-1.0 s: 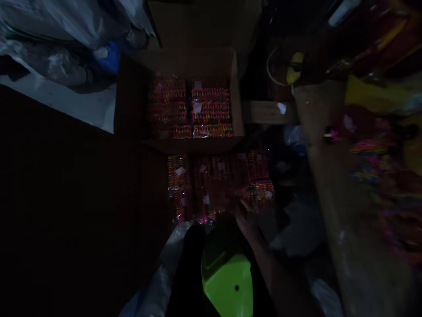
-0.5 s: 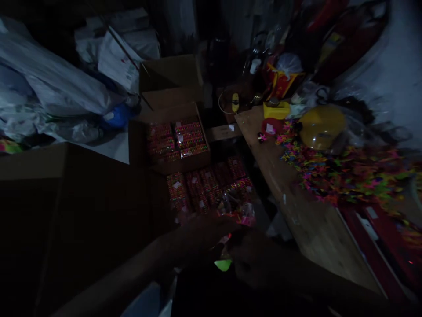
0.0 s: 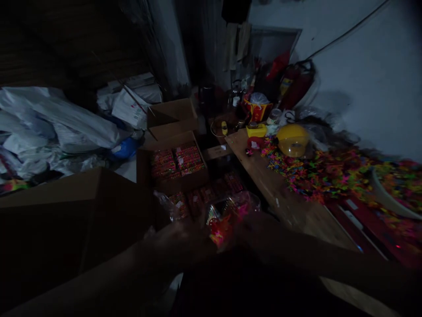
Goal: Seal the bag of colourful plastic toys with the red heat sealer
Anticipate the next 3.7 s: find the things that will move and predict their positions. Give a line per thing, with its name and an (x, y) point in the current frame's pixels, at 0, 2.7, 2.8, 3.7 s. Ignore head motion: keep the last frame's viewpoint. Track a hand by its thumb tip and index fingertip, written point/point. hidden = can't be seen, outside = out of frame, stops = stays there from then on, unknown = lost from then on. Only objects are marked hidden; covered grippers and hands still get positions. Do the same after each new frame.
clear bag of colourful plastic toys: (228, 222) (331, 244) (335, 244) (345, 246)
left hand: (203, 242)/(202, 245) (335, 221)/(329, 223) (340, 222)/(333, 224) (343, 217)/(337, 219)
right hand: (246, 238)/(235, 235) (395, 265)/(370, 264) (395, 261)/(374, 263) (404, 270)/(390, 273)

